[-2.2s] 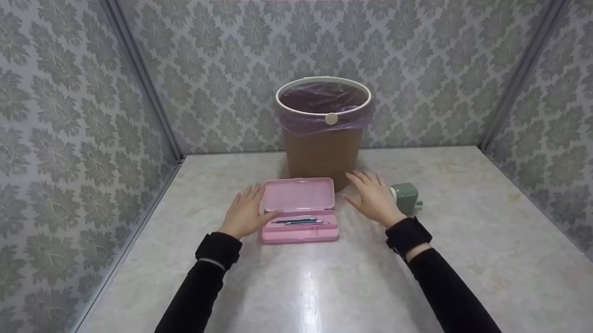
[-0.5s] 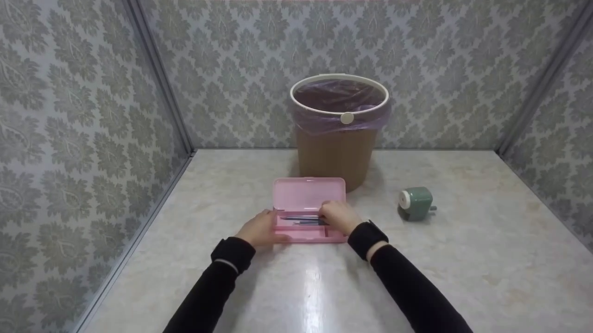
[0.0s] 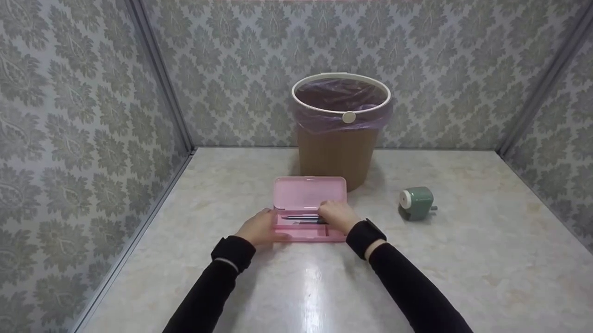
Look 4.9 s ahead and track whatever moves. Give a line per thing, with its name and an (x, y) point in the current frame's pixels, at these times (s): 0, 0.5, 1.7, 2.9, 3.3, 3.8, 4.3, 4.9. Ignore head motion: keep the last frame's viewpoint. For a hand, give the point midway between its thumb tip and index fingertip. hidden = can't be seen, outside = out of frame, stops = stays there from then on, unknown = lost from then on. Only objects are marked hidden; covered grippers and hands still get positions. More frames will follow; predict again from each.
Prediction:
blue pencil: (306, 218) (308, 217) (330, 188) (328, 190) (326, 196) (331, 202) (331, 210) (327, 210)
left hand: (284, 223) (282, 223) (294, 196) (326, 192) (324, 196) (321, 206) (325, 212) (325, 209)
right hand: (318, 217) (321, 216) (334, 203) (326, 209) (334, 208) stops

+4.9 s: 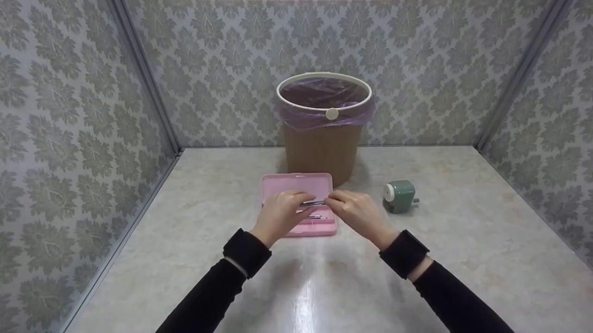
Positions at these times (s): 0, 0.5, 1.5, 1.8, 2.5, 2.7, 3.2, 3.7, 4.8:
blue pencil: (312, 203) (313, 207) (318, 214) (318, 215) (320, 214) (320, 214) (317, 213) (313, 216) (309, 235)
green hand-crank pencil sharpener: (399, 196) (399, 196) (399, 196) (398, 196) (397, 197) (397, 197) (395, 202) (377, 222) (361, 245)
left hand: (311, 203) (303, 207) (300, 215) (300, 215) (302, 215) (302, 214) (299, 214) (295, 217) (291, 235)
right hand: (323, 202) (326, 207) (369, 194) (385, 189) (387, 190) (388, 191) (386, 197) (366, 217) (352, 239)

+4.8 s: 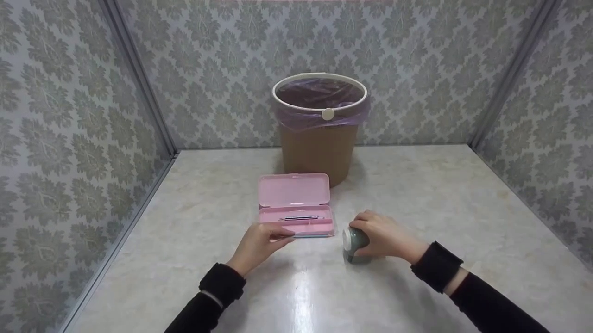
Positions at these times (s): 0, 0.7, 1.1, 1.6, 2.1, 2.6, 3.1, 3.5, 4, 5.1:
blue pencil: (307, 235) (318, 239) (325, 239) (326, 239) (327, 239) (327, 239) (328, 239) stops
left hand: (289, 236) (300, 238) (307, 239) (310, 239) (311, 240) (311, 239) (312, 239) (315, 239) (322, 239) (333, 236)

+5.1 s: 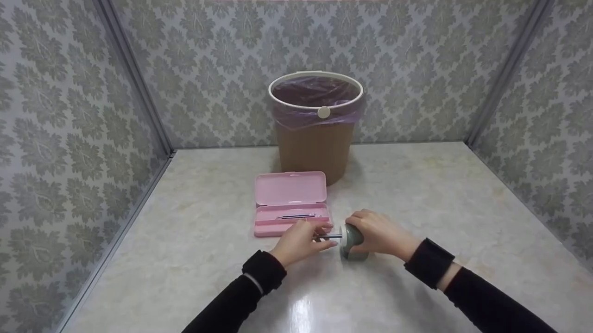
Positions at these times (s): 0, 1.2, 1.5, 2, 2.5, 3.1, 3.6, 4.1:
left hand: (329, 234) (348, 234) stops
right hand: (346, 236) (353, 233) (359, 232) (368, 227) (371, 223) (370, 227) (371, 231) (372, 245)

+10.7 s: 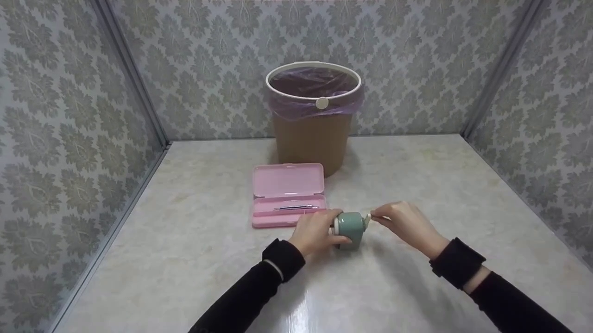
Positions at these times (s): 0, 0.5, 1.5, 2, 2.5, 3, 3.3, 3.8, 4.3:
right hand: (367, 217) (365, 213) (360, 218) (363, 232) (360, 237) (362, 240) (363, 242) (366, 244) (368, 243)

